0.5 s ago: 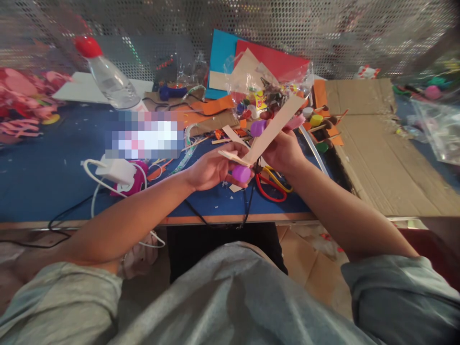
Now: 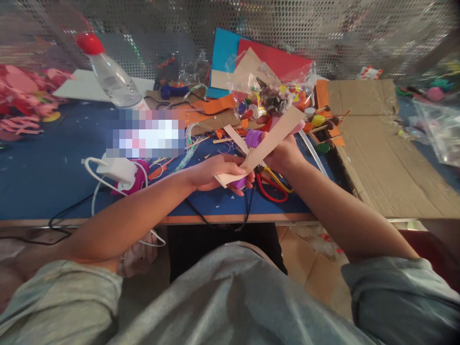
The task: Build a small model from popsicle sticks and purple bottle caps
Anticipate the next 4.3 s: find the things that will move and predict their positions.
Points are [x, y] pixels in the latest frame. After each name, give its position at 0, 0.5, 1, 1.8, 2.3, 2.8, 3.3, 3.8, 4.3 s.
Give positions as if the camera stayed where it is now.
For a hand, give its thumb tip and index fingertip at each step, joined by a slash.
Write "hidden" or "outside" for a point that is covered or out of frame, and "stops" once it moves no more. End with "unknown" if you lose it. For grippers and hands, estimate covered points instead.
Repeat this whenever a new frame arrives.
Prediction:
stick model with purple caps and tan strip: [252, 160] [239, 146] [243, 148] [238, 146] [239, 148] [239, 148] [235, 148] [231, 151] [235, 153]
pink hot glue gun: [291, 127] [286, 124] [285, 125] [280, 138] [277, 140] [277, 141] [274, 143] [279, 134] [277, 134]
left hand: [250, 171]/[254, 178] [244, 154]/[248, 158] [243, 156]/[247, 158] [241, 146]/[240, 148] [235, 143]/[242, 146] [236, 150]/[243, 144] [240, 154]/[240, 148] [237, 157]/[241, 144] [237, 158]/[240, 146]
right hand: [258, 133]/[260, 124] [260, 126]/[261, 125] [246, 139]/[260, 130] [247, 159]/[250, 138] [243, 158]/[247, 142] [242, 159]/[246, 145] [242, 159]/[244, 147] [255, 134]/[261, 147] [249, 137]/[261, 144]

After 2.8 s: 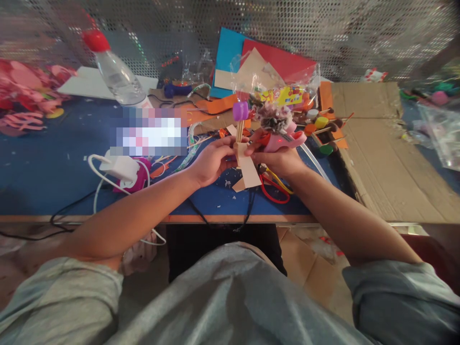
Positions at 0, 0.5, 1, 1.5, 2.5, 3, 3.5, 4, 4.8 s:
stick model with purple caps and tan strip: [242, 149] [238, 148] [234, 151] [237, 153] [246, 155] [247, 155] [246, 154] [250, 153] [253, 150]
pink hot glue gun: [280, 142] [277, 144] [283, 135] [280, 135] [281, 134] [280, 131] [275, 135] [278, 136] [280, 132]
left hand: [239, 150]/[245, 145] [243, 154]/[243, 149] [240, 157]/[243, 144] [240, 158]/[242, 146] [246, 167]/[248, 151] [248, 172]/[250, 151] [250, 174]/[252, 152] [251, 174]/[251, 150] [255, 172]/[253, 156]
right hand: [245, 159]/[249, 145] [244, 160]/[247, 147] [258, 134]/[264, 148] [252, 137]/[264, 145] [248, 138]/[261, 144] [252, 134]/[262, 141] [243, 145]/[253, 138] [244, 141]/[256, 143] [253, 133]/[262, 141]

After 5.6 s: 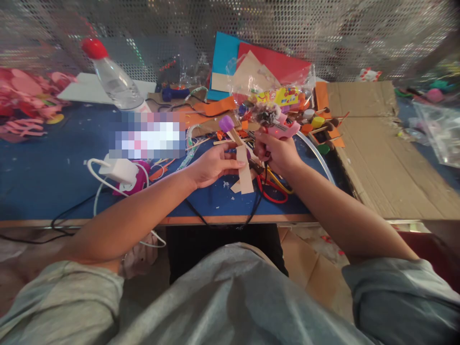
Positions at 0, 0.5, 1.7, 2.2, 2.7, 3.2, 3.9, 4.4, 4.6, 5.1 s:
stick model with purple caps and tan strip: [241, 150] [237, 147] [238, 148] [238, 148] [238, 148] [238, 147] [237, 146] [236, 145] stops
pink hot glue gun: [279, 130] [268, 135] stops
left hand: [246, 165]/[245, 147] [245, 156]/[240, 143] [248, 162]/[240, 142] [248, 161]/[240, 142] [247, 161]/[240, 141] [248, 160]/[240, 141] [247, 157]/[239, 140] [247, 156]/[238, 140] [246, 155]/[237, 139] [246, 153]/[233, 140]
right hand: [249, 132]/[262, 137] [240, 144]/[256, 151] [238, 148]/[255, 146] [238, 149]/[257, 146] [239, 147]/[259, 145] [239, 150]/[258, 147] stops

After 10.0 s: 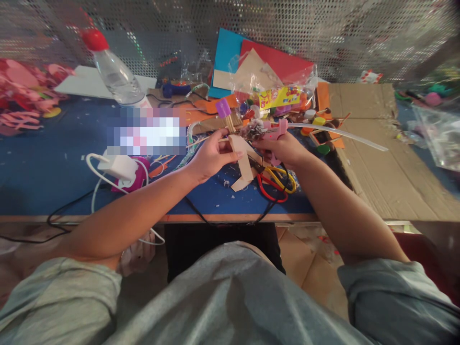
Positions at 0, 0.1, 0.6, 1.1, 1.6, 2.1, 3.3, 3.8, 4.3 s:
stick model with purple caps and tan strip: [236, 142] [236, 142] [235, 141] [236, 141] [242, 143] [242, 147] [247, 148] [254, 145] [265, 142]
pink hot glue gun: [272, 131] [273, 131] [274, 129] [283, 126] [278, 131] [275, 133] [271, 134] [268, 138] [267, 136]
left hand: [247, 156]/[235, 136] [247, 156]/[235, 136] [247, 155]/[235, 136] [248, 155]/[237, 135] [250, 161]/[242, 137] [252, 169]/[246, 141] [252, 172]/[246, 131] [244, 158]/[244, 132] [250, 159]/[245, 138]
right hand: [245, 145]/[263, 146] [245, 146]/[263, 146] [245, 144]/[263, 144] [252, 132]/[266, 136] [243, 141]/[255, 133] [240, 145]/[253, 139] [239, 144]/[249, 142] [241, 146]/[247, 142] [250, 140]/[256, 142]

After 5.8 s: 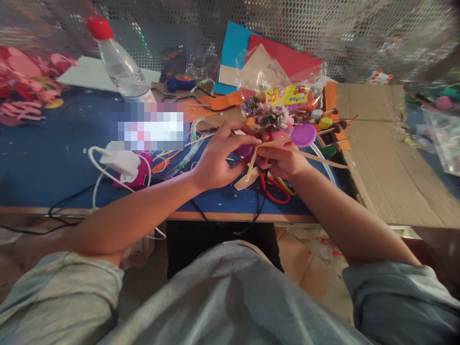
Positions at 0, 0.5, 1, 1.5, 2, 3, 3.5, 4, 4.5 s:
stick model with purple caps and tan strip: [272, 146] [259, 131] [247, 126] [229, 109] [227, 106] [254, 136] [265, 151] [268, 161] [270, 159]
pink hot glue gun: [276, 138] [291, 132] [294, 122] [285, 119] [324, 106] [306, 135] stops
left hand: [255, 163]/[258, 145] [255, 158]/[251, 138] [239, 136]/[232, 140] [225, 110]/[219, 126] [222, 110]/[216, 125] [249, 148]/[241, 144] [250, 160]/[255, 150] [250, 166]/[259, 159] [253, 166]/[258, 161]
right hand: [254, 148]/[262, 149] [260, 140]/[263, 137] [270, 124]/[273, 123] [264, 129]/[272, 126] [295, 131]/[305, 122] [306, 138]/[312, 144] [295, 158]/[302, 148] [297, 188]/[293, 184] [305, 170]/[309, 159]

